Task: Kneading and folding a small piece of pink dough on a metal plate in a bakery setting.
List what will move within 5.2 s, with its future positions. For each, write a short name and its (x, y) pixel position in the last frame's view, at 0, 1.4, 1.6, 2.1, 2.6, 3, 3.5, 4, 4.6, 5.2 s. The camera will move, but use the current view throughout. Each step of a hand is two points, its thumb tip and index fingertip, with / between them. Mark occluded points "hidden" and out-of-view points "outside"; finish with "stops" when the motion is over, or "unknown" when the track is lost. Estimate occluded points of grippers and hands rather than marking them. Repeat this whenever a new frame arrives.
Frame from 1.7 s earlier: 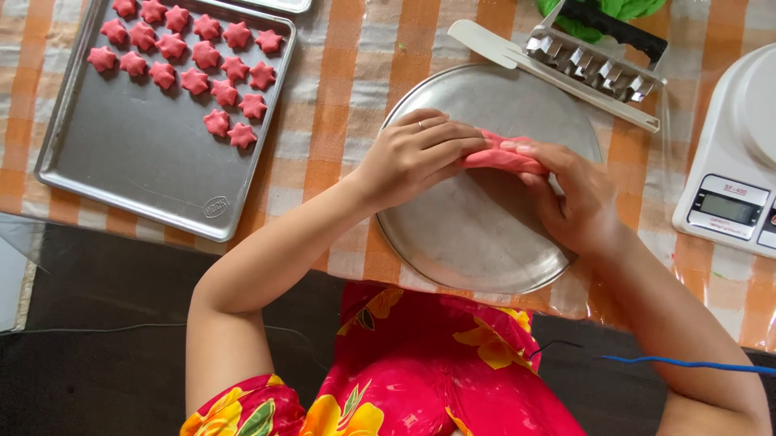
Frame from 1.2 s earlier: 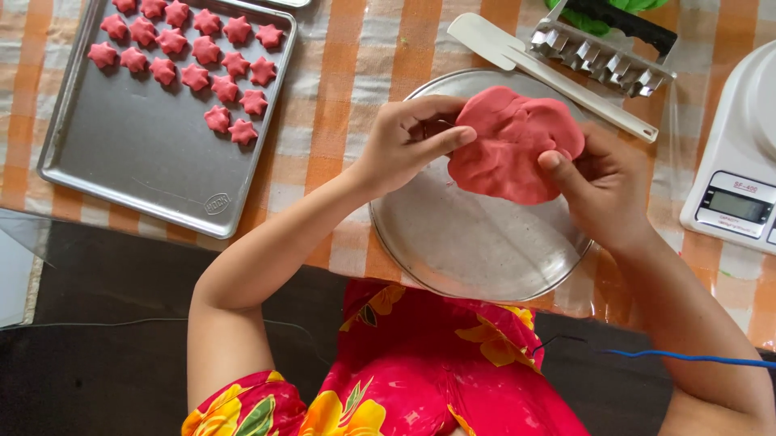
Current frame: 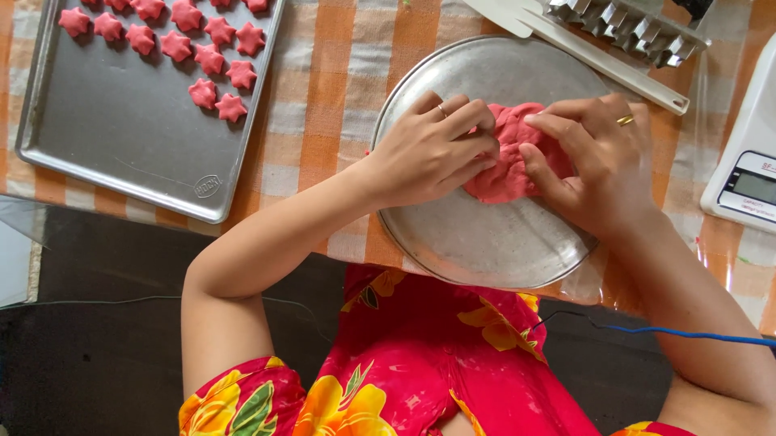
pink dough piece: (514, 153) (512, 152) (512, 151) (512, 152) (512, 152) (511, 153) (513, 152) (514, 136) (517, 139) (471, 144)
left hand: (492, 150)/(485, 151) (492, 143)/(490, 142) (496, 145)/(484, 141) (467, 119)/(489, 128) (492, 144)/(492, 146) (495, 140)/(487, 141) (494, 207)/(491, 172) (504, 168)/(491, 154) (462, 113)/(473, 102) (480, 127)/(474, 85)
right hand: (523, 142)/(534, 121) (519, 145)/(530, 122) (519, 145)/(529, 122) (518, 143)/(529, 122) (519, 143)/(529, 123) (518, 146)/(528, 125) (494, 204)/(517, 165) (504, 170)/(518, 158) (586, 149)/(578, 132) (485, 188)/(493, 153)

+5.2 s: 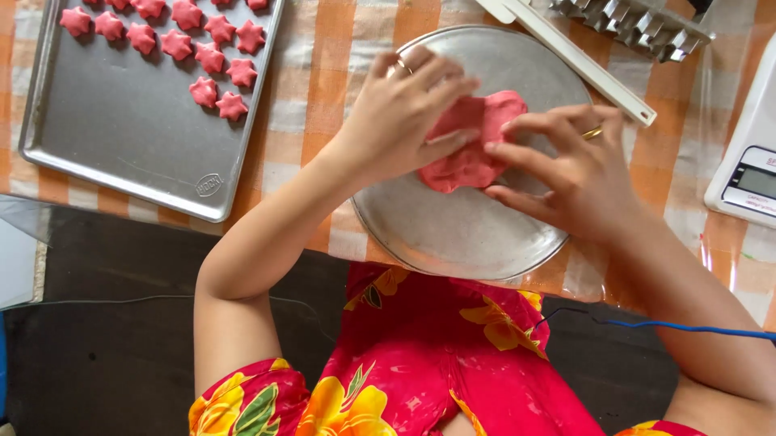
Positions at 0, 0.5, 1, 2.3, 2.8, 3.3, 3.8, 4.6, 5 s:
pink dough piece: (470, 140) (471, 129) (474, 131) (471, 123) (479, 124) (474, 126) (462, 150) (465, 162) (482, 157)
round metal plate: (473, 151) (473, 151) (473, 151) (473, 151) (473, 151) (473, 151) (455, 163) (465, 169) (484, 154)
left hand: (479, 123)/(472, 81) (492, 167)/(514, 96) (492, 193)/(510, 91) (466, 83)/(469, 90) (471, 89)/(480, 90) (457, 69)/(454, 61) (475, 129)/(438, 94) (467, 152)/(478, 122) (474, 131)/(473, 103)
right hand: (485, 185)/(492, 149) (488, 195)/(486, 180) (493, 207)/(491, 191) (539, 145)/(530, 108) (545, 126)/(537, 104) (520, 138)/(521, 101) (511, 156)/(523, 90) (542, 132)/(541, 74) (565, 106)/(577, 53)

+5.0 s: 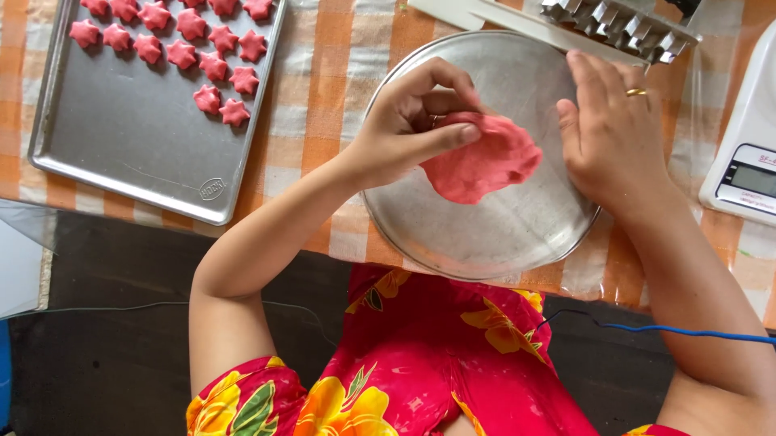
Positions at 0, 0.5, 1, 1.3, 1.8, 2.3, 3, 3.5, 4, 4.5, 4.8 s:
pink dough piece: (480, 156) (475, 143) (472, 136) (472, 126) (473, 183) (466, 178) (496, 147) (508, 151) (495, 134) (496, 134) (496, 127)
left hand: (472, 131)/(471, 104) (490, 163)/(498, 113) (500, 189)/(505, 160) (470, 135)/(468, 133) (471, 115)/(475, 121) (482, 151)/(469, 134) (472, 122)/(480, 105) (452, 135)/(467, 99) (478, 208)/(472, 156) (487, 202)/(471, 157) (489, 157)/(475, 147)
right hand: (562, 107)/(573, 56) (569, 106)/(570, 58) (568, 105)/(565, 63) (558, 110)/(564, 68) (549, 114)/(563, 73) (497, 173)/(500, 128) (542, 143)/(537, 112) (566, 161)/(552, 126) (502, 182)/(540, 142) (493, 196)/(512, 161) (508, 170)/(515, 156)

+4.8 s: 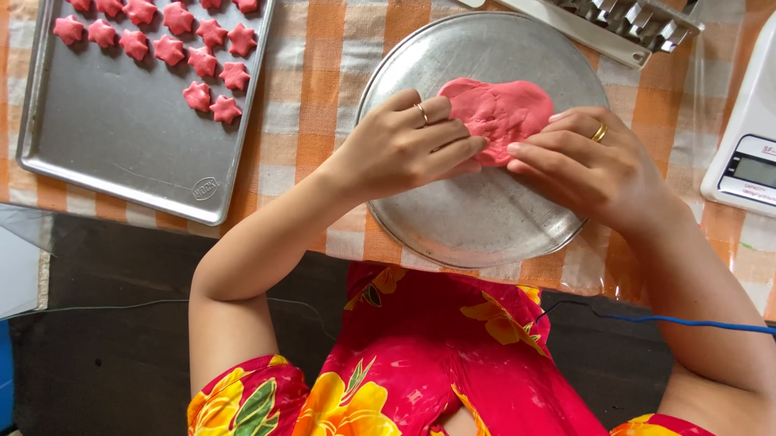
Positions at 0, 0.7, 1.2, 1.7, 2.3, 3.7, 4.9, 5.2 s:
pink dough piece: (495, 122) (493, 120) (495, 122) (492, 118) (491, 114) (505, 123) (480, 154) (493, 131)
left hand: (487, 154)/(472, 144) (473, 169)/(482, 134) (476, 173)/(483, 141) (469, 163)/(477, 133) (468, 153)/(480, 119) (470, 123)/(469, 102) (474, 187)/(481, 128) (475, 147)/(485, 100)
right hand: (507, 166)/(514, 153) (497, 164)/(513, 141) (506, 176)/(529, 142) (533, 126)/(534, 114) (515, 135)/(534, 125) (539, 137)/(553, 116) (489, 181)/(497, 147) (506, 155)/(508, 107)

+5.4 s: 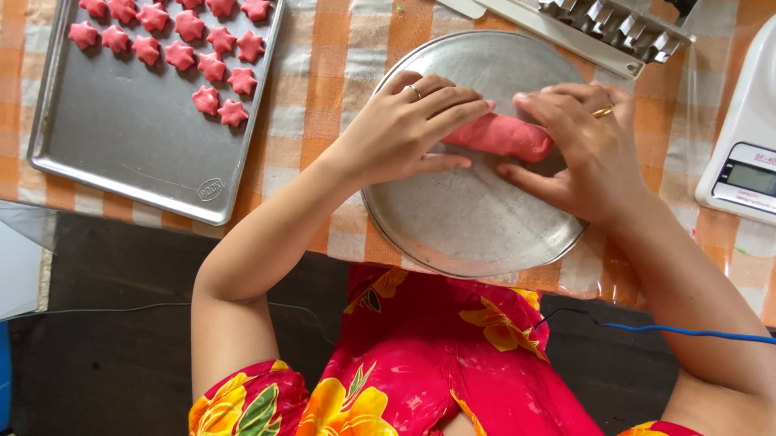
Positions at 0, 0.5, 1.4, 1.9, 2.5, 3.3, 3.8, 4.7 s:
pink dough piece: (495, 136) (480, 161) (489, 143) (489, 150) (503, 174) (488, 171) stops
left hand: (475, 159)/(486, 107) (473, 160)/(460, 139) (487, 143)/(485, 135) (476, 169)/(475, 129) (484, 153)/(491, 137) (493, 132)/(505, 125) (504, 149)/(504, 136) (506, 159)/(506, 156)
right hand: (496, 166)/(518, 107) (501, 174)/(506, 147) (480, 155)/(493, 140) (506, 175)/(531, 125) (537, 171)/(548, 96) (521, 153)/(522, 122) (521, 148)/(526, 132) (504, 142)/(506, 135)

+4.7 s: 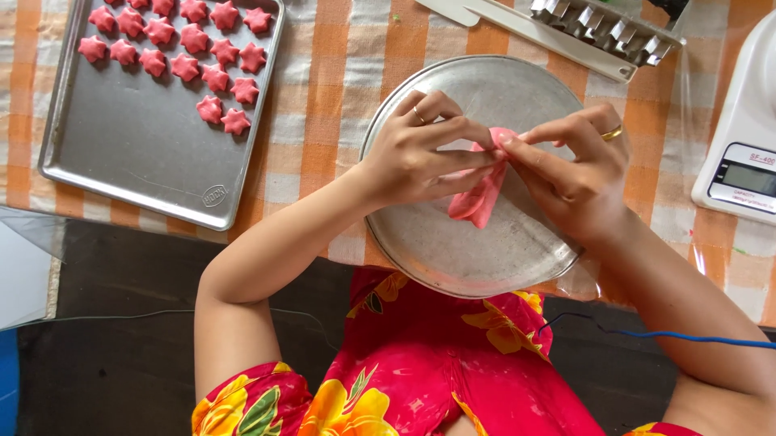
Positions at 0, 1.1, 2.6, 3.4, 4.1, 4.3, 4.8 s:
pink dough piece: (483, 177) (483, 179) (490, 163) stops
left hand: (498, 161)/(498, 158) (460, 166)/(483, 156) (485, 207)/(468, 192) (484, 201)/(476, 174) (474, 192)/(469, 184) (483, 193)/(481, 184) (477, 219)/(471, 191)
right hand: (497, 145)/(499, 139) (500, 175)/(498, 152) (483, 201)/(489, 192) (489, 203)/(497, 189) (506, 191)/(509, 196) (504, 195)/(498, 197) (479, 218)/(485, 198)

